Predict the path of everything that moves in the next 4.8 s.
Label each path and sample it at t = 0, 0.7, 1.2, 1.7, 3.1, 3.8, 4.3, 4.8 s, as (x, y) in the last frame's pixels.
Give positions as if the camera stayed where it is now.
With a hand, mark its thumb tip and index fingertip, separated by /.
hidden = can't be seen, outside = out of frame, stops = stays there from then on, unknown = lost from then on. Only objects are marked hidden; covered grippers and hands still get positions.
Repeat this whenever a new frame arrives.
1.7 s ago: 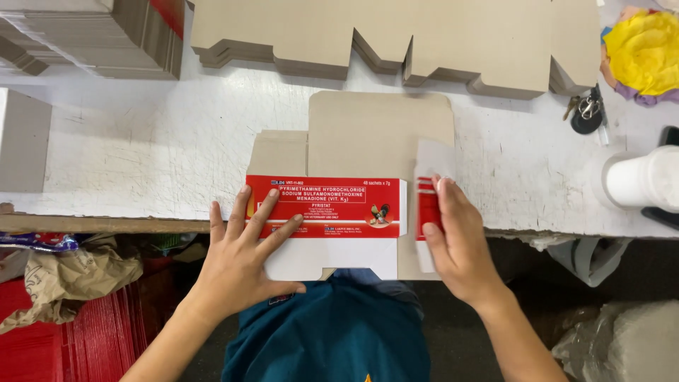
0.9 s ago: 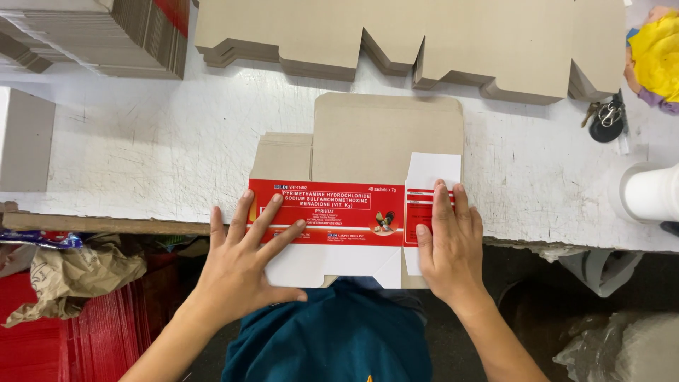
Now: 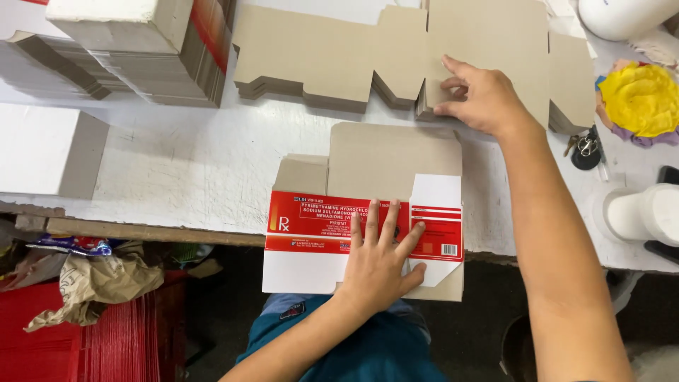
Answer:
red and white printed carton: (367, 215) (282, 192) hidden hidden hidden hidden hidden hidden
red and white printed carton: (437, 51) (367, 216) (359, 215) (354, 217) (393, 217) (404, 223) (388, 222) (378, 222)
left hand: (423, 266)/(422, 221) (410, 262)/(405, 226) (382, 257)/(388, 235) (339, 263)/(332, 232) (325, 304)/(309, 216) (330, 317)/(320, 238) (326, 316)/(318, 247) (323, 314)/(319, 251)
right hand: (440, 106)/(448, 48) (421, 245)/(430, 202) (402, 229)/(415, 185) (396, 235)/(417, 189) (530, 209)/(588, 177) (648, 230)/outside (552, 246)/(543, 227) (432, 230)/(419, 219)

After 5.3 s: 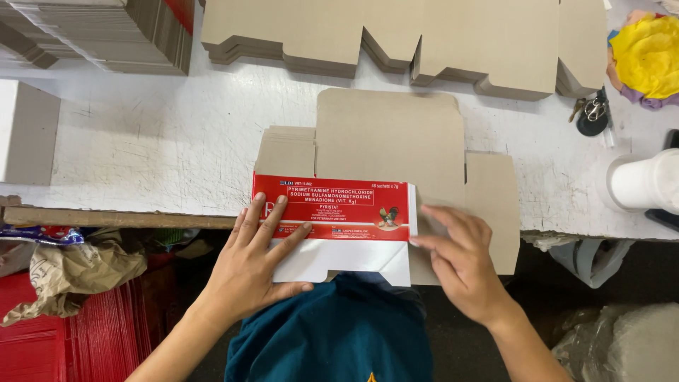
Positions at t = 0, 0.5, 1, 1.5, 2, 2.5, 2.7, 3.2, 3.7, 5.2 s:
red and white printed carton: (373, 195) (365, 194) (362, 194) (362, 193) (360, 197) (360, 196) (358, 195) (256, 178) (260, 175) hidden
red and white printed carton: (430, 28) (430, 28) (430, 28) (430, 28) (430, 28) (443, 8) (422, 21) (346, 201) (357, 205) (381, 192)
left hand: (314, 293)/(308, 227) (312, 292)/(307, 230) (311, 292)/(307, 229) (316, 298)/(312, 224) (417, 253)/(416, 206) (417, 253)/(418, 207) (415, 253)/(416, 207) (401, 248)/(402, 221) (373, 244)/(369, 214) (314, 281)/(307, 194)
right hand: (435, 253)/(414, 243) (469, 235)/(485, 188) (425, 219)/(447, 179) (424, 218)/(447, 178) (430, 195)/(459, 146) (449, 63)/(450, 17) (492, 85)/(508, 65) (409, 226)/(421, 175) (403, 235)/(425, 191) (420, 275)/(452, 204)

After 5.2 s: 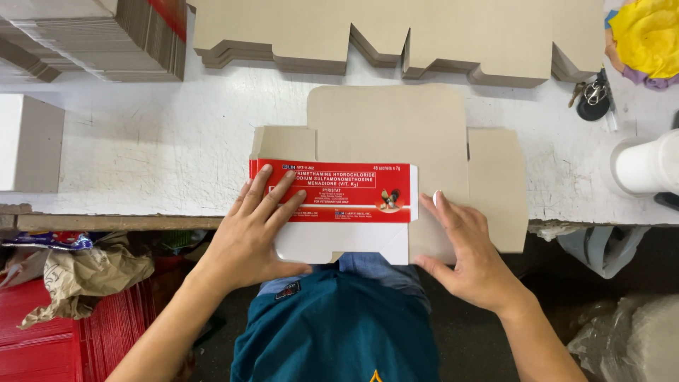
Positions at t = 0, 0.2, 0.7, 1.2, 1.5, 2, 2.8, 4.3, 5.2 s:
red and white printed carton: (371, 183) (370, 182) (369, 180) (368, 182) (368, 185) (367, 186) (364, 185) (352, 181) (356, 182)
red and white printed carton: (422, 27) (422, 27) (422, 27) (422, 27) (422, 27) (422, 27) (422, 27) (422, 27) outside
left hand: (312, 273)/(300, 189) (311, 273)/(301, 190) (310, 274)/(300, 192) (311, 279)/(309, 214) (309, 278)/(308, 217) (307, 277)/(307, 219) (307, 278)/(306, 217) (356, 250)/(342, 200) (417, 228)/(415, 180)
right hand: (415, 261)/(438, 188) (409, 232)/(434, 171) (403, 234)/(432, 169) (403, 234)/(433, 164) (424, 206)/(420, 169) (428, 189)/(410, 174) (505, 202)/(524, 161) (419, 197)/(437, 155) (427, 61)/(423, 0)

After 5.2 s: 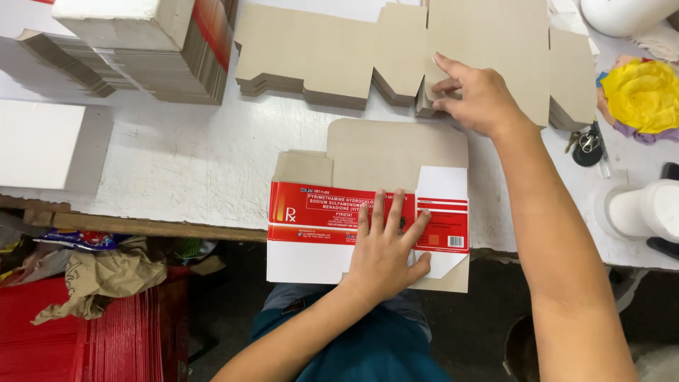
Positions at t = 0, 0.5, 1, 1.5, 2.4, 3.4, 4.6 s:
red and white printed carton: (371, 210) (293, 159) hidden hidden hidden hidden hidden
red and white printed carton: (437, 51) (385, 203) (358, 209) (360, 208) (385, 202) (380, 210) (378, 209)
left hand: (426, 256)/(426, 211) (421, 255)/(419, 217) (405, 248)/(406, 219) (386, 252)/(385, 231) (319, 241)/(311, 199) (321, 286)/(315, 217) (321, 287)/(313, 219)
right hand: (439, 106)/(437, 56) (415, 270)/(412, 235) (404, 225)/(417, 185) (403, 223)/(418, 184) (428, 213)/(456, 167) (433, 214)/(420, 192) (453, 240)/(433, 218)

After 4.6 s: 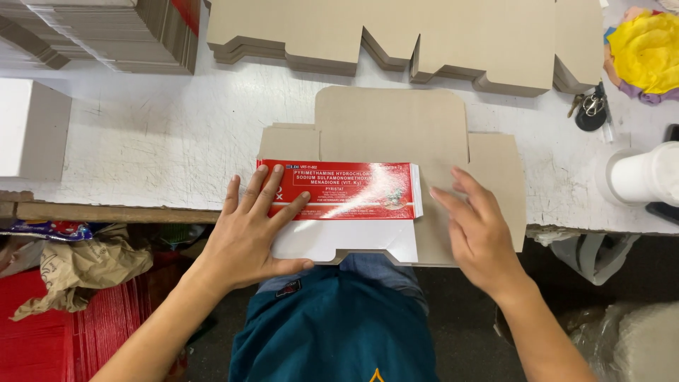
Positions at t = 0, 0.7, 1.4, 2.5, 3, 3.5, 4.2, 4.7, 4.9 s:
red and white printed carton: (375, 186) (376, 186) (373, 187) (360, 187) (366, 186) stops
right hand: (453, 218)/(433, 195) (444, 179)/(423, 160) (504, 208)/(487, 182) (427, 200)/(448, 159) (434, 200)/(456, 159) stops

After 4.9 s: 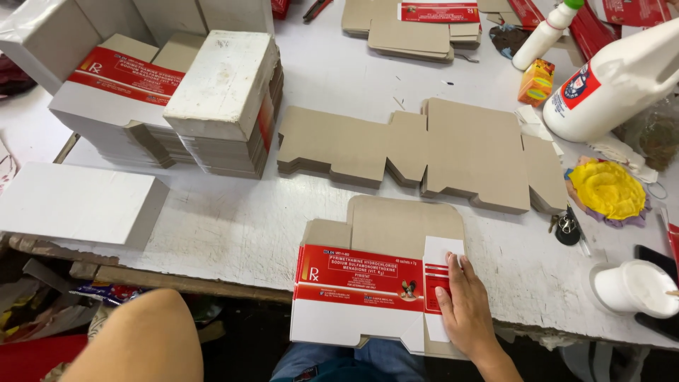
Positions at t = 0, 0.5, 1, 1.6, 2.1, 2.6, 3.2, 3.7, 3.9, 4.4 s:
red and white printed carton: (380, 276) (382, 276) (377, 278) (385, 285) (354, 308) (414, 264) (418, 268) (390, 270) (387, 280) (392, 272)
right hand: (439, 289)/(454, 255) (443, 292)/(457, 257) (440, 292)/(454, 258) (460, 300)/(472, 257) (432, 308)/(449, 256) (481, 300)/(498, 278) (475, 284)/(508, 239) (465, 274)/(493, 239) (455, 277)/(478, 245) (459, 274)/(483, 245)

